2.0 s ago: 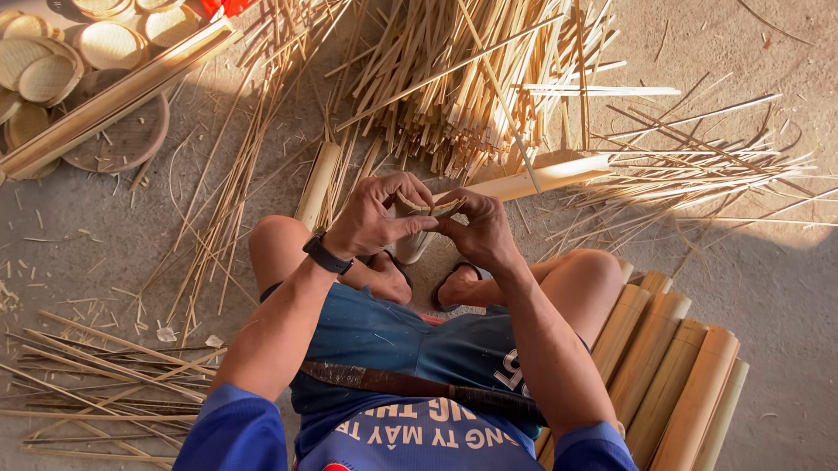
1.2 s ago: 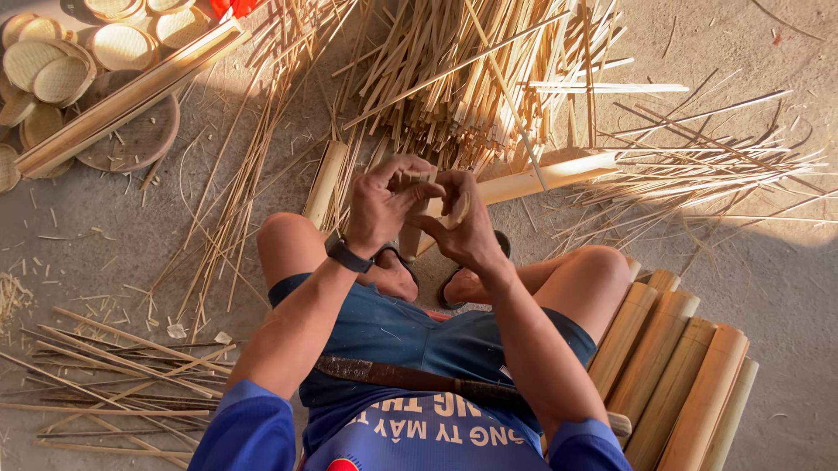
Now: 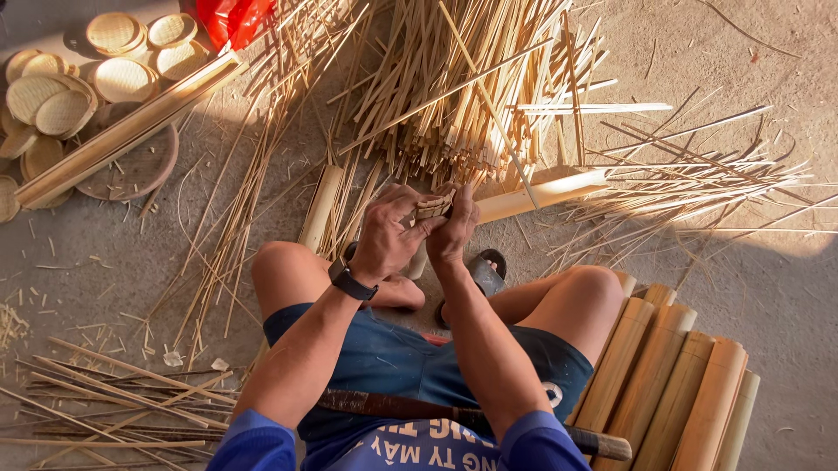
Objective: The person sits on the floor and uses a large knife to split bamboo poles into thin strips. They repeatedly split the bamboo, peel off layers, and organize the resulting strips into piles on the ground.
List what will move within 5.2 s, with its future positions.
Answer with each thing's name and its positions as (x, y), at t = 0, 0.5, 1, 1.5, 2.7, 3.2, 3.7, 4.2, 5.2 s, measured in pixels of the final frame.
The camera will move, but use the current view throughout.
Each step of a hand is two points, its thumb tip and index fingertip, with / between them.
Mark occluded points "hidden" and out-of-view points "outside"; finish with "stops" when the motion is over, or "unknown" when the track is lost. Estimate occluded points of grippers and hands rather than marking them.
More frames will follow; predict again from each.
bundle of split bamboo slats: (429, 216) (415, 205) (404, 203) (405, 220) (366, 227) (366, 217) (363, 206) (356, 196) (395, 198)
narrow bamboo strip: hidden hidden hidden (467, 203) (506, 210) (517, 140) hidden hidden hidden
left hand: (439, 220)/(437, 200) (422, 209)/(420, 186) (408, 204)/(405, 191) (417, 208)/(413, 179) (354, 212)/(349, 202) (357, 204)/(351, 191) (349, 196)/(345, 186) (348, 189)/(345, 178) (401, 194)/(395, 181)
right hand: (443, 199)/(458, 184) (432, 191)/(464, 176) (455, 173)/(418, 191) (498, 187)/(472, 195) (480, 225)/(481, 231) (510, 132)/(515, 130) (472, 134)/(506, 141) (502, 136)/(506, 139) (406, 189)/(405, 160)

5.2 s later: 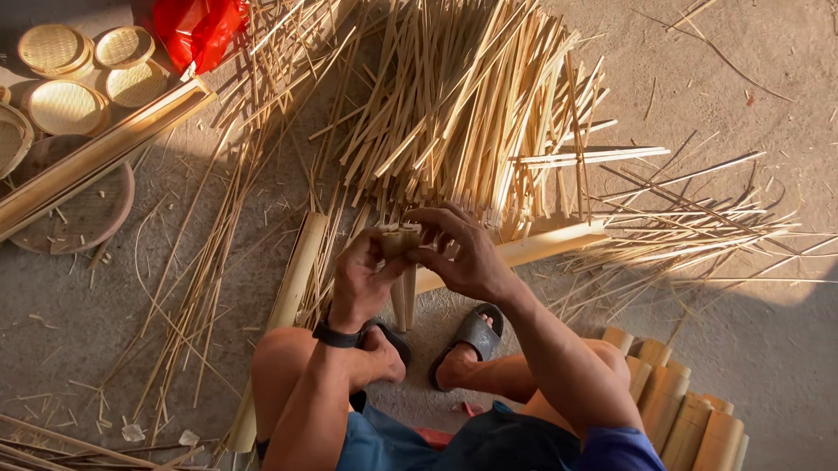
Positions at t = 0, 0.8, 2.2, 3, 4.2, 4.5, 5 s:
bundle of split bamboo slats: (402, 262) (457, 276) (481, 253) (457, 229) (457, 280) (538, 249) (549, 117)
left hand: (409, 255)/(401, 239) (432, 271)/(467, 252) (469, 282)/(464, 250) (470, 203)/(458, 195) (486, 319)/(475, 263) (472, 325)/(464, 239) (447, 234)/(430, 246)
right hand: (416, 256)/(416, 220) (458, 276)/(468, 255) (554, 227)/(512, 238) (513, 175)/(479, 187) (423, 294)/(431, 272) (514, 234)/(510, 253) (541, 224)/(530, 225)

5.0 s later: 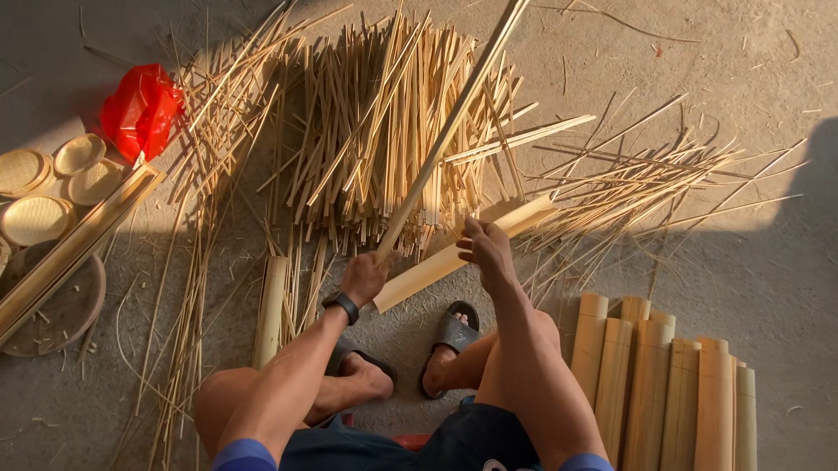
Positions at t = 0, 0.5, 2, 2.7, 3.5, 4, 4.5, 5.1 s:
wide half-round bamboo piece: (452, 258) (461, 225) (531, 222) (293, 270) (275, 330) (322, 333) (341, 304) (330, 308)
left hand: (396, 252)/(388, 268) (427, 325)/(422, 300) (340, 360)/(349, 307) (389, 260)/(375, 231) (315, 239)/(309, 238) (363, 252)/(375, 227) (372, 247)/(370, 238) (371, 252)/(361, 236)
right hand: (468, 216)/(466, 222) (426, 284)/(435, 276) (603, 144)/(589, 132) (375, 254)/(374, 244) (459, 204)/(456, 206) (375, 276)/(386, 244) (364, 274)/(367, 230) (401, 229)/(399, 223)

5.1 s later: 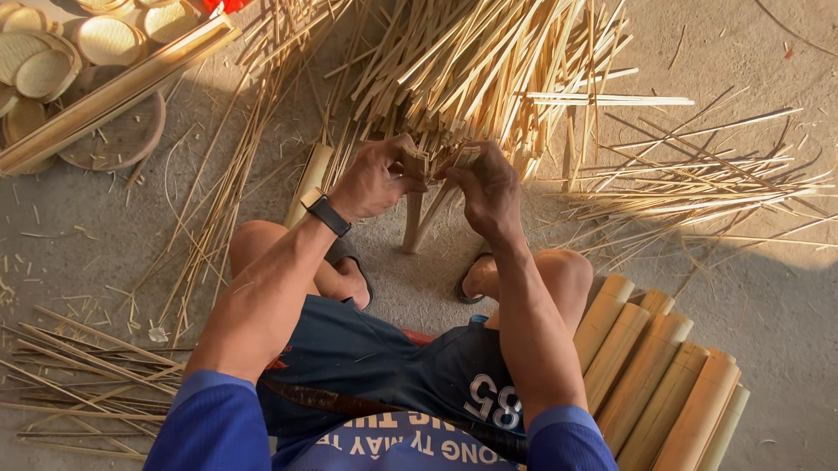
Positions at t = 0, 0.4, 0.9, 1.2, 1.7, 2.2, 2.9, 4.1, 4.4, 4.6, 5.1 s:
wide half-round bamboo piece: (419, 194) (425, 207) (449, 212) (496, 208) (500, 210) (502, 205) (491, 199) (448, 214) (451, 213) (457, 208) (474, 164)
narrow bamboo strip: hidden hidden (401, 194) (340, 185) (414, 192) (421, 97) hidden hidden hidden hidden hidden
left hand: (424, 184)/(420, 166) (414, 200)/(416, 194) (411, 179)/(410, 184) (356, 197)/(351, 194) (415, 197)/(417, 202) (469, 6)/outside (470, 204)/(477, 193) (447, 257)/(452, 235) (450, 253)/(453, 232) (458, 247)/(462, 224) (479, 167)/(479, 150)
right hand: (459, 171)/(459, 164) (448, 190)/(455, 161) (460, 179)/(456, 187) (511, 186)/(517, 178) (527, 184)/(533, 180) (517, 186)/(517, 182) (496, 179)/(491, 177) (435, 207)/(446, 203) (440, 204)/(454, 184) (448, 189)/(457, 190) (461, 168)/(467, 170)

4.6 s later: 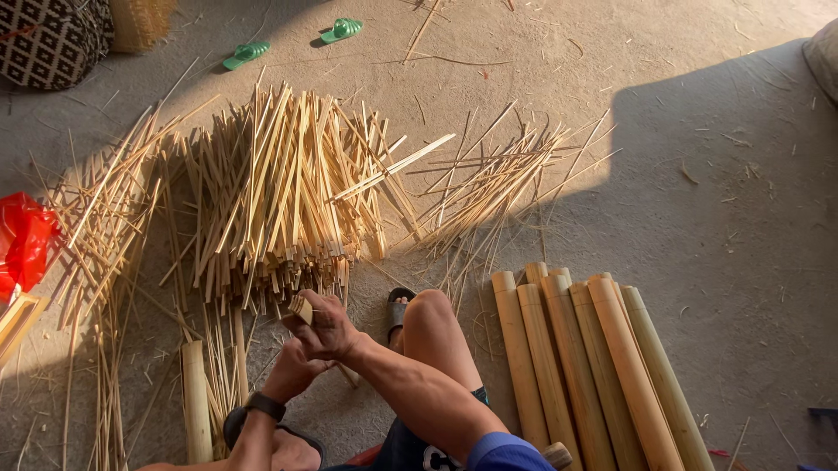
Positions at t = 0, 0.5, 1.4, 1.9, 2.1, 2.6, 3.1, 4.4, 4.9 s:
wide half-round bamboo piece: (314, 327) (290, 288) (279, 374) (265, 328) (318, 325) (290, 319) (247, 189) hidden hidden
left hand: (340, 358)/(333, 335) (291, 290)/(286, 276) (203, 347)/(197, 337) (227, 302)/(232, 286) (298, 308)/(298, 287) (274, 313)/(292, 308) (196, 305)/(152, 279) outside outside
right hand: (288, 320)/(300, 313) (281, 298)/(293, 294) (407, 233)/(387, 245) (334, 277)/(353, 283) (318, 336)/(329, 325) (311, 362)/(319, 334) (337, 320)/(353, 334) unknown

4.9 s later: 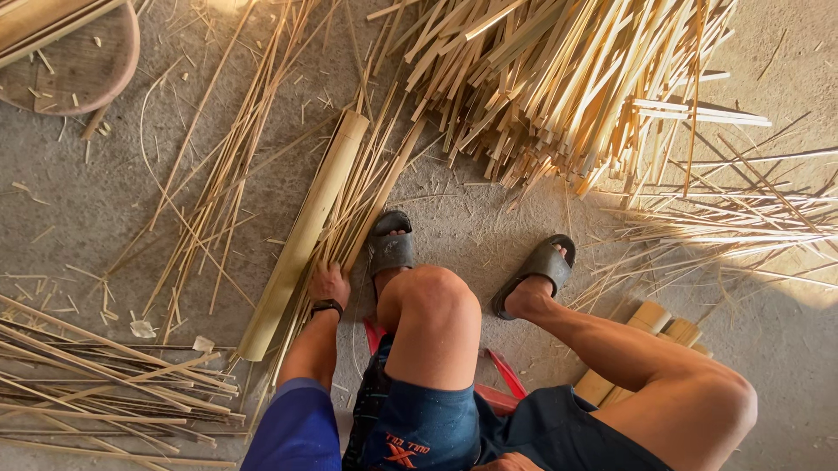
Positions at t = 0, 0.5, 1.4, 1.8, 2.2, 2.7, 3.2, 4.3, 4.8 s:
pale bamboo pole section: (304, 235) (318, 233) (548, 341) (577, 337) (493, 309) (542, 343) (569, 365) (760, 365) (797, 374)
left hand: (340, 272)/(333, 262) (318, 269)/(314, 257) (570, 369)/(579, 279) (601, 367)/(617, 329) (509, 337)/(523, 304) (530, 362)/(568, 319) (550, 373)/(627, 353) (543, 286)/(552, 254) (458, 157)/(494, 166)

